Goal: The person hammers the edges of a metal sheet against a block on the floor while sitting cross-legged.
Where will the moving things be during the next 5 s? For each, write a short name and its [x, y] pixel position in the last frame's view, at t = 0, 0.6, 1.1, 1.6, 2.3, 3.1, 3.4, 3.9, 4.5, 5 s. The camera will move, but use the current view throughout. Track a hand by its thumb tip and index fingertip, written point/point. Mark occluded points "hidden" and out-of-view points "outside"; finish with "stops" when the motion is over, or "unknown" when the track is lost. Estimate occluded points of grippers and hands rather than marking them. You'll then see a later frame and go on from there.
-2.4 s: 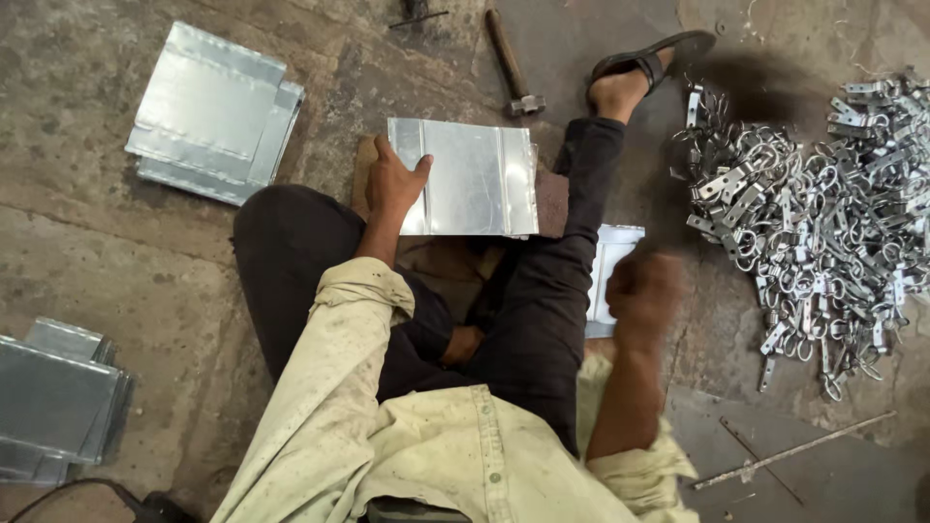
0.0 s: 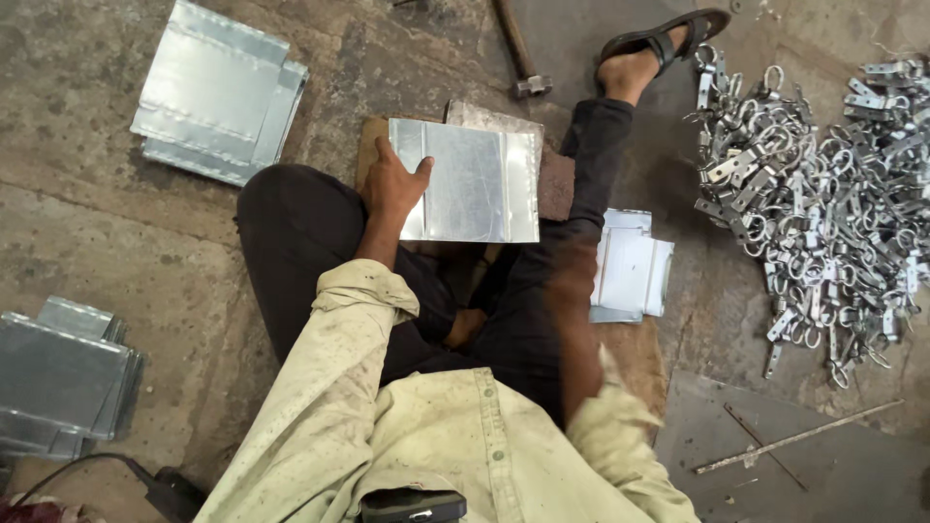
metal sheet with folded edges: [465, 182] [466, 182] [469, 186] [465, 194] [452, 205] [456, 190] [455, 166] [453, 163] [456, 148] [459, 153]
dark-handled ball-peen hammer: [578, 203] [810, 297] [827, 223] [572, 191] [556, 183] [565, 184] [559, 220] [540, 208] [543, 230] [542, 235]
left hand: [430, 162]/[384, 145] [432, 162]/[382, 138] [434, 166]/[382, 139] [430, 170]/[380, 144] [418, 177]/[366, 150] [415, 159]/[368, 139] [412, 157]/[359, 136] [410, 156]/[376, 140] [425, 194]/[402, 196] [407, 149]/[368, 96]
right hand: [618, 253]/[604, 240] [711, 274]/[691, 236] [786, 254]/[730, 225] [569, 231]/[555, 246] [558, 233]/[540, 248] [563, 235]/[542, 249] [551, 246]/[537, 262] [521, 241]/[522, 260] [523, 249]/[522, 254] [530, 249]/[527, 242]

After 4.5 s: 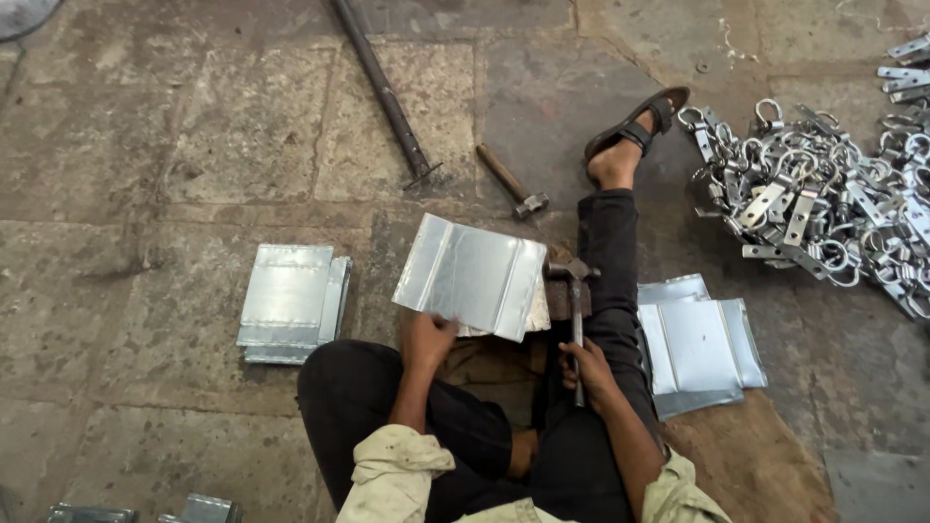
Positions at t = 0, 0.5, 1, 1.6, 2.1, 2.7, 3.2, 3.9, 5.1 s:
metal sheet with folded edges: [471, 278] [475, 281] [470, 295] [471, 299] [468, 291] [468, 283] [471, 279] [473, 272] [479, 284]
dark-handled ball-peen hammer: [577, 320] [574, 325] [580, 300] [566, 285] [551, 295] [557, 296] [581, 311] [599, 306] [558, 343]
left hand: [455, 322]/[440, 330] [432, 293]/[393, 266] [432, 292]/[400, 277] [432, 299]/[404, 287] [431, 292]/[401, 283] [431, 288]/[404, 281] [436, 281]/[405, 275] [437, 280]/[404, 273] [440, 287]/[410, 280]
right hand: [563, 343]/[567, 348] [566, 342]/[565, 336] [575, 339]/[584, 316] [562, 320]/[570, 290] [559, 324]/[564, 297] [565, 329]/[573, 305] [591, 356]/[595, 341] [608, 377]/[607, 388] [583, 383]/[580, 398]

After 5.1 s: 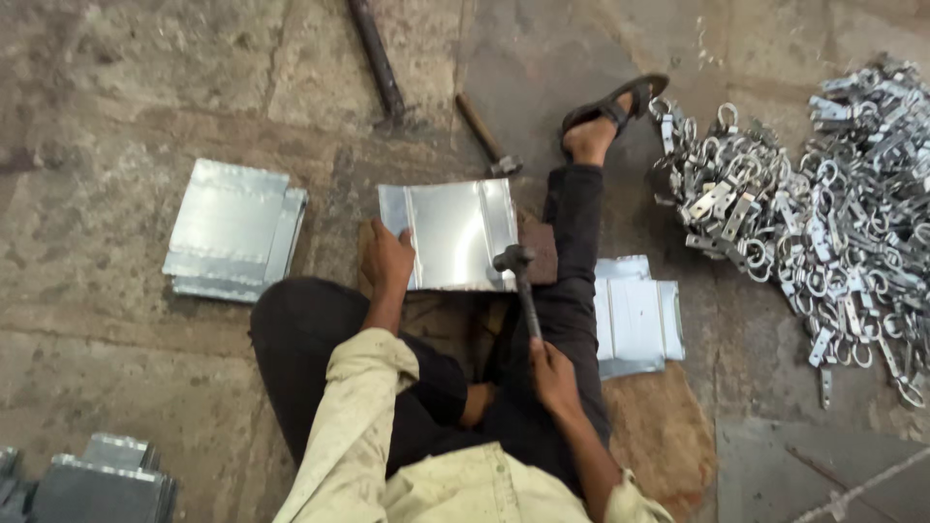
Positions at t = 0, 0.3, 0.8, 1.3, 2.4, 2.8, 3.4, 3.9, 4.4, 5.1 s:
metal sheet with folded edges: [452, 235] [455, 242] [453, 229] [456, 239] [460, 249] [460, 242] [459, 252] [461, 251] [460, 259] [460, 264]
dark-handled ball-peen hammer: [526, 302] [788, 336] [550, 264] [523, 298] [783, 360] [555, 256] [534, 283] [642, 329] [801, 320] [799, 329]
left hand: [411, 234]/[378, 222] [419, 240]/[381, 225] [420, 237]/[378, 219] [422, 241]/[381, 223] [425, 247]/[387, 228] [423, 245]/[385, 224] [424, 246]/[387, 223] [423, 252]/[387, 231] [421, 255]/[385, 234] [421, 262]/[380, 241]
right hand: [546, 342]/[540, 357] [703, 358]/[665, 344] [565, 336]/[555, 352] [552, 339]/[544, 346] [677, 363]/[639, 333] [559, 322]/[558, 332] [548, 321]/[545, 336] [581, 342]/[571, 331] [699, 350]/[665, 324] [705, 350]/[663, 320]

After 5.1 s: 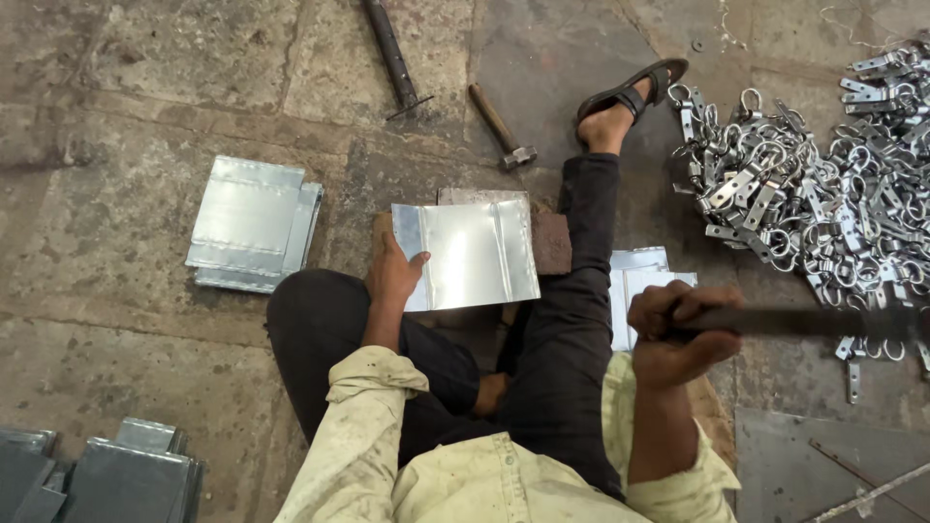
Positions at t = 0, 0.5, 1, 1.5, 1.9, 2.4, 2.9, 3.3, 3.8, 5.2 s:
dark-handled ball-peen hammer: [814, 321] [612, 225] [539, 262] [615, 259] [718, 190] [548, 243] [573, 230] [701, 176] [602, 194] [554, 244]
left hand: [427, 255]/[387, 233] [430, 261]/[388, 237] [429, 259]/[384, 233] [431, 258]/[390, 237] [433, 258]/[395, 238] [433, 259]/[398, 240] [433, 260]/[401, 247] [432, 251]/[401, 243] [429, 252]/[397, 240] [422, 238]/[394, 231]
right hand: [714, 343]/[672, 312] [610, 296]/[592, 312] [557, 301]/[552, 313] [601, 300]/[579, 290] [654, 266]/[634, 275] [555, 293]/[546, 303] [561, 268]/[568, 263] [671, 254]/[634, 265] [609, 264]/[587, 285] [557, 299]/[552, 308]

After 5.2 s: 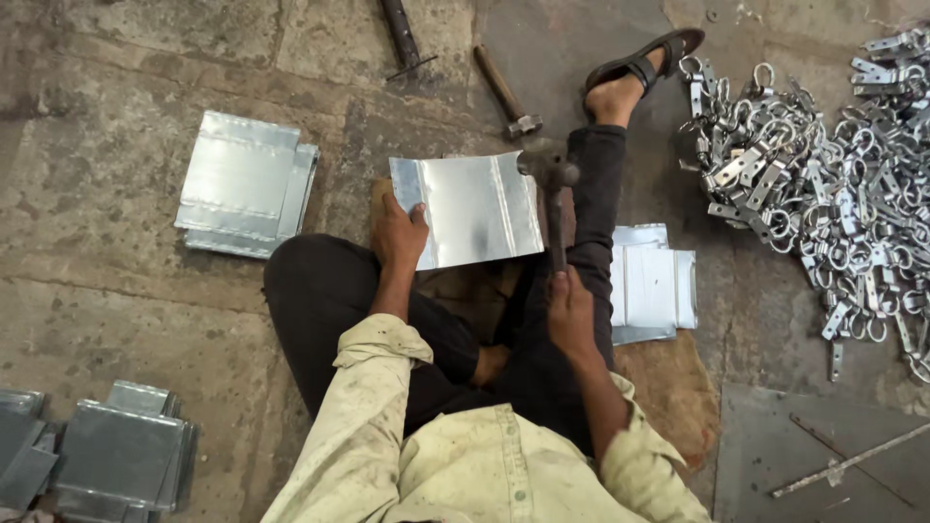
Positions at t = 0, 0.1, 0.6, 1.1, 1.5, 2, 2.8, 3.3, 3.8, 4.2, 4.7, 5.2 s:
metal sheet with folded edges: [468, 211] [463, 210] [459, 211] [458, 197] [453, 186] [493, 220] [464, 210] [463, 205] stops
dark-handled ball-peen hammer: [555, 218] [526, 226] [526, 238] [548, 240] [568, 244] [598, 281] [591, 260] [540, 260] [840, 422] [549, 268] [585, 268] [800, 375]
left hand: [420, 208]/[391, 199] [421, 207]/[392, 199] [416, 205]/[386, 194] [413, 202]/[382, 187] [409, 197]/[382, 184] [420, 216]/[432, 205] [425, 203]/[384, 186] [434, 195]/[391, 189] [437, 190]/[395, 193] stops
right hand: [556, 273]/[550, 282] [542, 270]/[539, 279] [551, 282]/[548, 289] [556, 306]/[550, 315] [575, 302]/[564, 318] [605, 298]/[578, 311] [576, 304]/[570, 318] [540, 305]/[537, 309] [766, 399]/[734, 346] [559, 319]/[556, 328] [559, 314]/[554, 311] [719, 372]/[680, 321]

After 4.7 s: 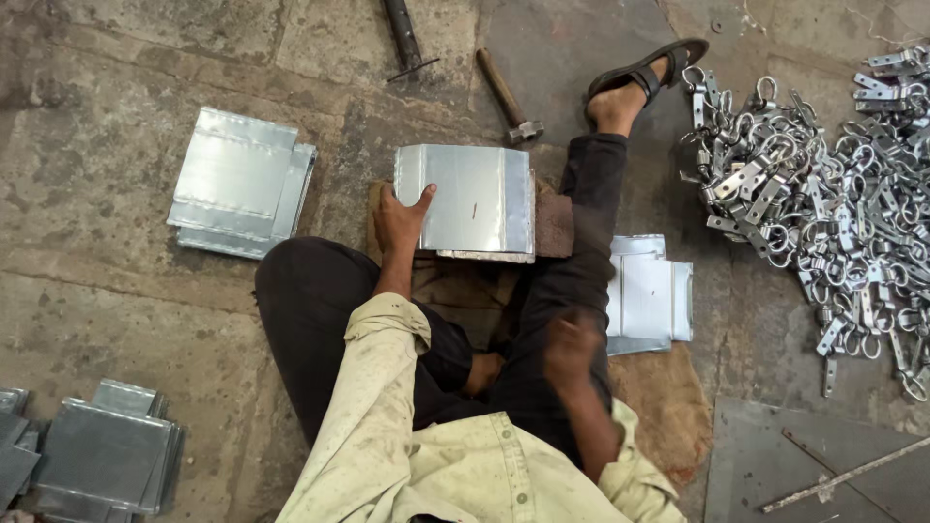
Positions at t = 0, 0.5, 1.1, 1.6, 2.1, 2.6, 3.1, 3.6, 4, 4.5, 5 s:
metal sheet with folded edges: [464, 199] [463, 200] [466, 211] [462, 213] [461, 212] [463, 220] stops
dark-handled ball-peen hammer: [581, 269] [793, 378] [812, 300] [597, 221] [530, 249] [671, 275] [809, 228] [588, 188] [542, 218] [668, 173] [589, 187]
left hand: [435, 191]/[391, 189] [434, 189]/[392, 192] [434, 198]/[394, 201] [432, 201]/[392, 200] [429, 203]/[383, 199] [428, 206]/[389, 207] [429, 205]/[392, 208] [423, 206]/[387, 209] [423, 211]/[382, 215] [421, 211]/[387, 220] [426, 205]/[395, 213]
right hand: [555, 314]/[550, 311] [714, 373]/[676, 322] [739, 342]/[698, 312] [600, 290]/[587, 303] [543, 296]/[544, 304] [617, 286]/[591, 273] [698, 282]/[662, 264] [591, 252]/[583, 258] [539, 256]/[542, 258] [643, 239]/[615, 230] [578, 232]/[560, 254]

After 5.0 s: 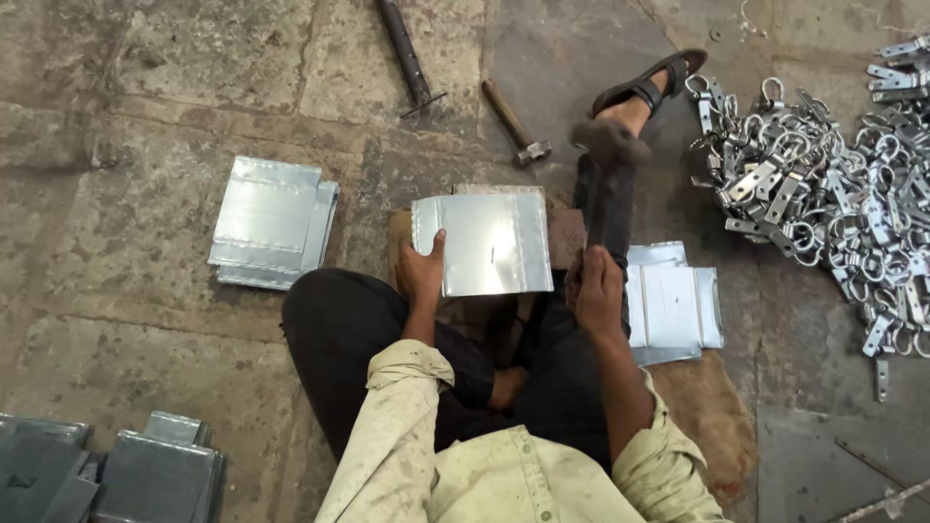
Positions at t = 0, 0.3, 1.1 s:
metal sheet with folded edges: [482, 245] [481, 240] [480, 219]
dark-handled ball-peen hammer: [600, 203] [563, 230] [564, 244]
left hand: [445, 234]/[416, 244] [445, 228]/[413, 243] [442, 208]/[414, 219]
right hand: [593, 248]/[578, 271] [572, 257]/[566, 281] [563, 275]/[560, 289]

